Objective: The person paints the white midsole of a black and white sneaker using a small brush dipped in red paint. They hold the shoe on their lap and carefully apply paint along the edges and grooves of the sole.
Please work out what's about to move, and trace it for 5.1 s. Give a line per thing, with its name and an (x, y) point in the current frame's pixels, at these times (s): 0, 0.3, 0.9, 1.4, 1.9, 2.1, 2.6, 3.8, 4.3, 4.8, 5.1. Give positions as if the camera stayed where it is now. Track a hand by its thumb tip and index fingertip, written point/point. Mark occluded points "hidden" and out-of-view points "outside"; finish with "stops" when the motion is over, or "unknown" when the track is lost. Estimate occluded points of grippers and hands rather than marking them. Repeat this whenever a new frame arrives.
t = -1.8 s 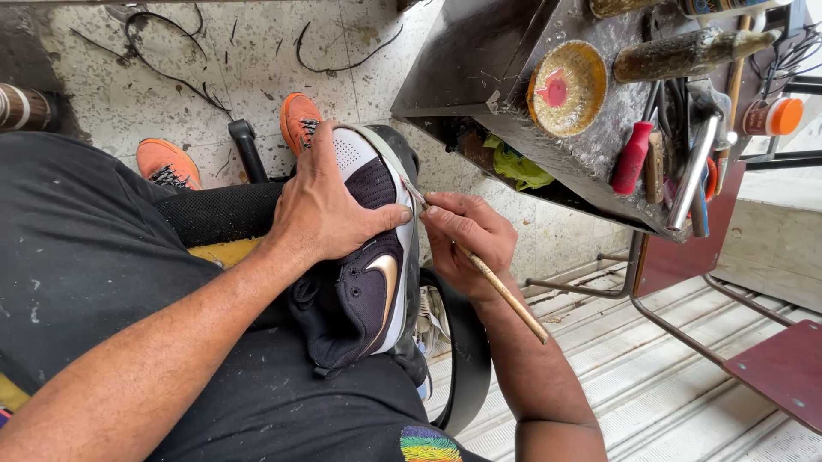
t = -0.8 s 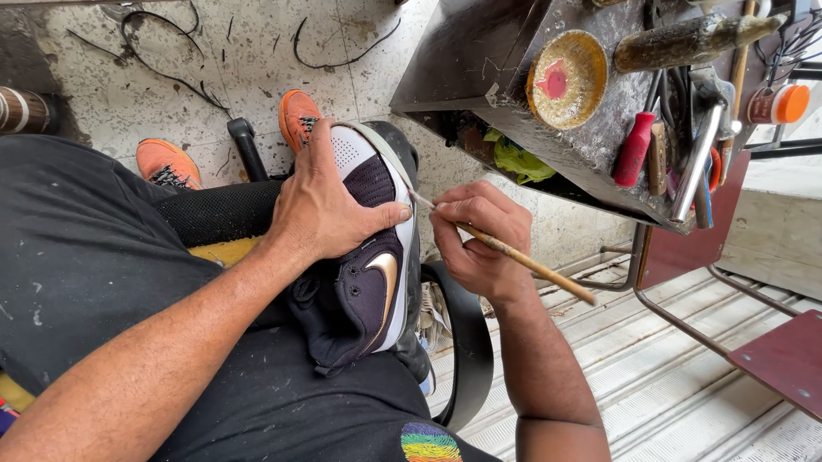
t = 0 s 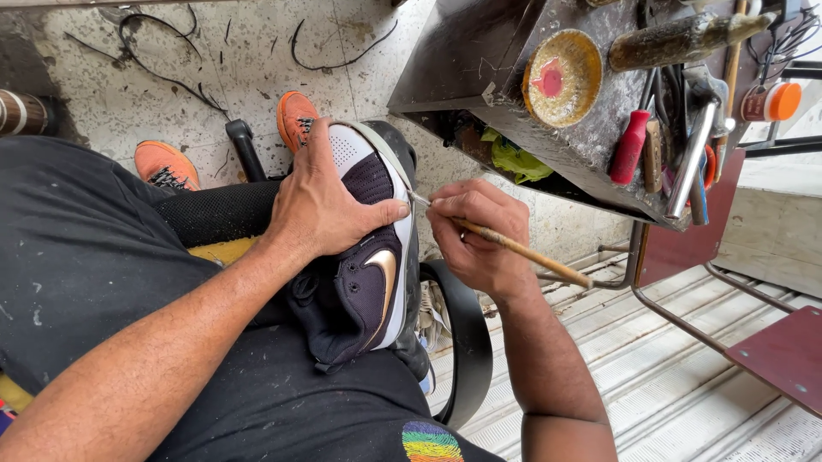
black and white sneaker: (361, 245) (361, 246) (360, 246) (359, 247) (358, 250) (355, 251) (352, 258) (372, 199) (368, 206) (373, 200) (372, 201)
small wooden paintbrush: (498, 239) (504, 247) (500, 233) (488, 237) (528, 225) (490, 249) (422, 259) (637, 209) (662, 112) (645, 134) (615, 159)
left hand: (404, 208)/(325, 118) (404, 208)/(327, 123) (405, 208)/(327, 119) (404, 207)/(328, 121) (407, 210)/(329, 113) (391, 231)/(324, 119) (389, 234)/(330, 128) (399, 169)/(284, 67) (393, 168)/(285, 84) (392, 171)/(289, 91) (393, 172)/(286, 96)
right hand: (430, 205)/(435, 216) (432, 205)/(441, 213) (427, 200)/(435, 212) (421, 195)/(426, 207) (472, 243)/(460, 244) (445, 243)/(436, 192) (400, 277)/(376, 194) (598, 188)/(539, 184) (604, 100)/(612, 85) (634, 126)/(648, 119) (624, 133)/(618, 134)

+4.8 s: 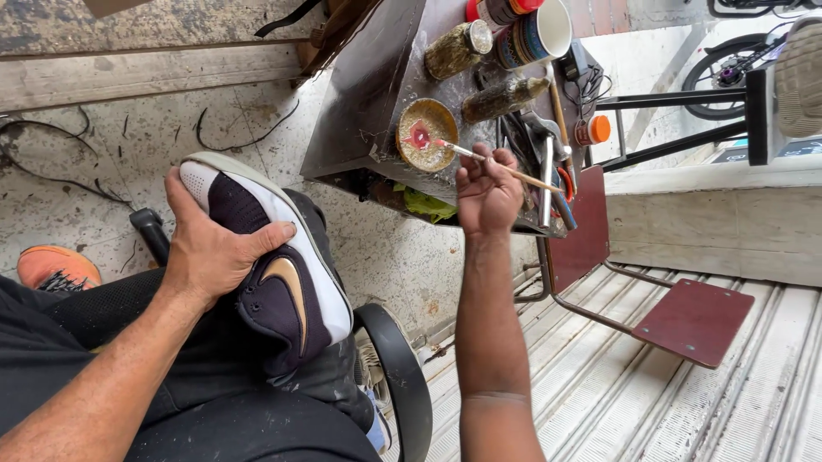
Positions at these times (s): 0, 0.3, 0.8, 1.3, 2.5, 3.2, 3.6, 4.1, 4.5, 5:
small wooden paintbrush: (497, 166) (487, 188) (456, 235) (404, 245) (390, 282) (383, 264) (394, 258) (387, 264) (392, 259) (387, 250)
right hand: (488, 161)/(496, 154) (487, 167)/(483, 169) (428, 232)/(439, 223) (342, 232)/(356, 228) (325, 249)/(331, 265) (321, 232)/(332, 239) (329, 227)/(339, 236) (320, 235)/(327, 249) (328, 230)/(334, 241) (316, 222)/(326, 232)

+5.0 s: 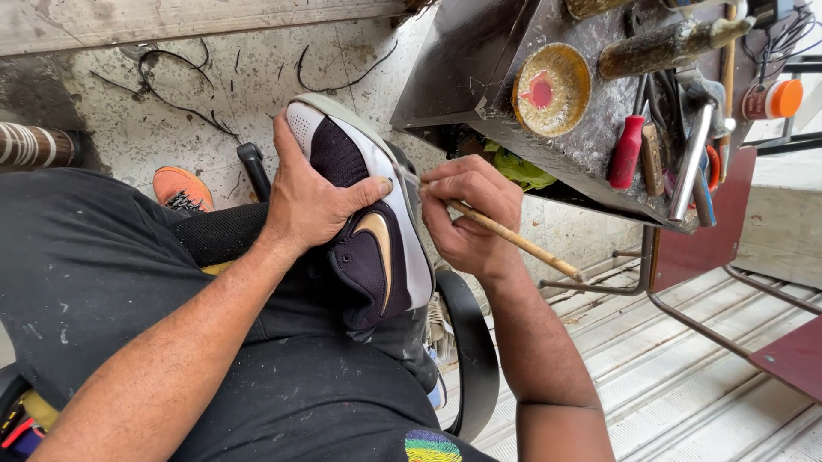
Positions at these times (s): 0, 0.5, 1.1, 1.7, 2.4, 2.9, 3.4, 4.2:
black and white sneaker: (369, 213) (363, 216) (367, 215) (370, 213) (359, 206) (322, 245) (296, 300) (289, 306)
small wooden paintbrush: (493, 226) (504, 220) (492, 263) (472, 234) (475, 184) (427, 205) (384, 290) (366, 237)
left hand: (387, 183)/(285, 109) (374, 187)/(284, 109) (376, 185)/(281, 111) (389, 183)/(282, 111) (390, 169)/(273, 92) (359, 191)/(332, 86) (330, 220)/(308, 135) (301, 237)/(262, 148)
right hand: (418, 183)/(428, 195) (438, 204)/(448, 205) (423, 217)/(427, 230) (414, 183)/(410, 199) (408, 167)/(414, 175) (439, 195)/(401, 220) (379, 282)/(374, 310) (362, 229)/(373, 264)

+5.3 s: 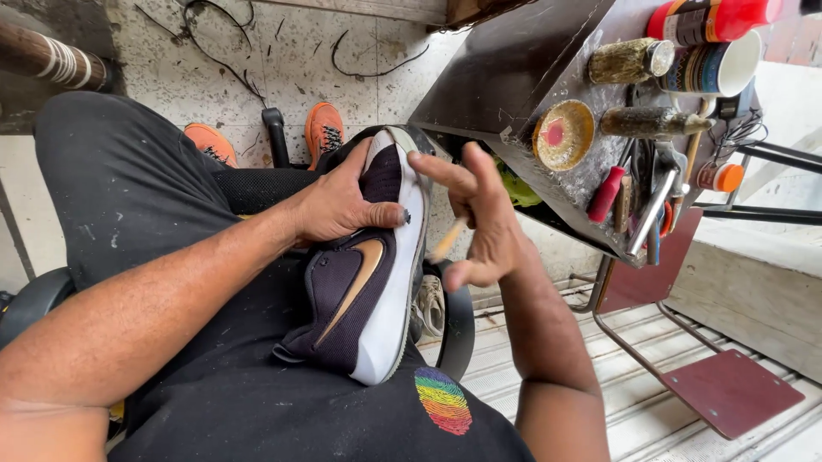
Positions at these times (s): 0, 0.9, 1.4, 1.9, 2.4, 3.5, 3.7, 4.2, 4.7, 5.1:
black and white sneaker: (370, 259) (399, 186) (406, 151) (411, 146) (413, 148) (414, 152) (408, 150) (411, 151) (406, 147) (402, 144)
small wooden paintbrush: (462, 223) (491, 233) (472, 210) (649, 247) (628, 173) (623, 205) (669, 221) (573, 231) (521, 214) (508, 211)
left hand: (426, 217)/(388, 131) (435, 152)/(359, 70) (440, 285)/(452, 201) (446, 262)/(449, 200) (455, 227)/(457, 183) (452, 232)/(462, 151) (438, 236)/(457, 149) (443, 235)/(461, 143) (433, 236)/(462, 137) (435, 234)/(464, 134)
right hand: (470, 301)/(496, 144) (441, 278)/(459, 220) (423, 233)/(453, 197) (643, 233)/(587, 207) (593, 152)/(596, 147) (616, 185)/(612, 188) (666, 206)/(674, 197) (523, 206)/(542, 199) (467, 180)/(475, 182) (457, 177)/(461, 188)

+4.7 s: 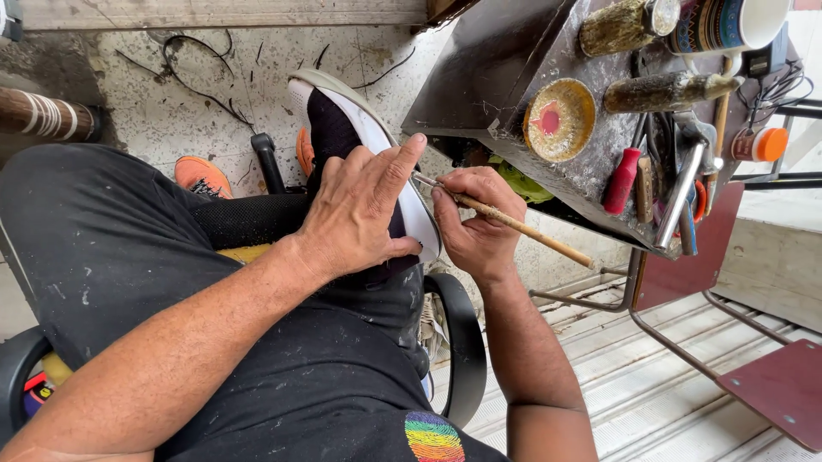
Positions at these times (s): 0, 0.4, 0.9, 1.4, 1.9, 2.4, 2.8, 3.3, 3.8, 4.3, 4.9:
black and white sneaker: (360, 157) (355, 153) (355, 154) (358, 153) (360, 155) (361, 153) (362, 155) (361, 159) (374, 162) stops
small wooden paintbrush: (502, 218) (485, 216) (502, 210) (503, 226) (499, 234) (487, 221) (481, 239) (542, 216) (647, 166) (639, 162) (606, 187)
left hand: (410, 253)/(420, 137) (412, 250)/(420, 133) (410, 249)/(408, 147) (417, 248)/(405, 145) (420, 253)/(410, 149) (421, 252)/(411, 152) (419, 254)/(412, 155) (427, 245)/(415, 182) (427, 251)/(417, 214) stops
right hand: (433, 185)/(443, 187) (421, 184)/(424, 196) (433, 194)/(440, 210) (439, 209)/(442, 221) (436, 198)/(439, 211) (432, 189)/(430, 204) (432, 194)/(426, 208) (480, 228)/(486, 214) (601, 138)/(613, 128) (623, 149)/(638, 147) (625, 174)/(608, 172)

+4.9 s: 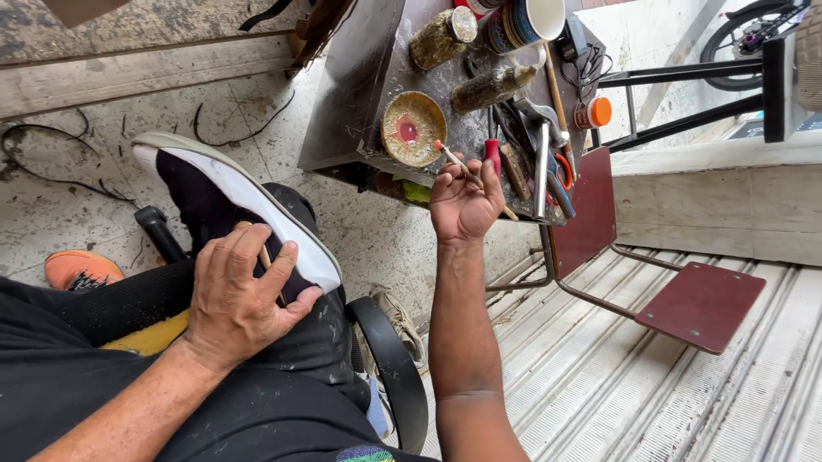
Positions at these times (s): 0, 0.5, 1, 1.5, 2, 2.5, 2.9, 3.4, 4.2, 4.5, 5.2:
small wooden paintbrush: (477, 180) (435, 267) (403, 270) (394, 286) (383, 254) (393, 237) (410, 274) (414, 284) (337, 235) (384, 265) (406, 286)
right hand: (488, 165)/(472, 167) (386, 258)/(406, 254) (347, 257)/(362, 255) (338, 256)/(343, 267) (316, 239)/(326, 248) (334, 242)/(348, 240) (350, 262)/(357, 267) (359, 269)/(373, 272) (275, 209)/(281, 213) (334, 251)/(338, 263) (353, 269)/(365, 272)

